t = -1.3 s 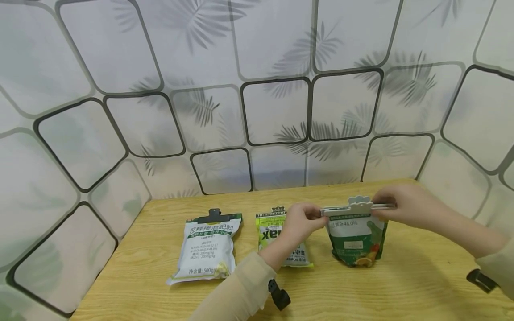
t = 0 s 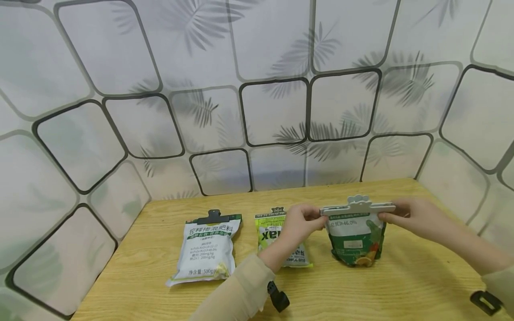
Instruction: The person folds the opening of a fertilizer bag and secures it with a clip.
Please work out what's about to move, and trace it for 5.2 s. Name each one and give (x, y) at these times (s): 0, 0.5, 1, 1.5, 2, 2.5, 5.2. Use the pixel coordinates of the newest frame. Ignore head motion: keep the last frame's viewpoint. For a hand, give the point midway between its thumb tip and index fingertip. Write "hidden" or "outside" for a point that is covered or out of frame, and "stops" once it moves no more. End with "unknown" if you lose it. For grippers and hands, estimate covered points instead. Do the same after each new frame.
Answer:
right hand: (379, 219) (378, 216) (378, 214) (377, 213) (376, 212) (373, 210) unknown

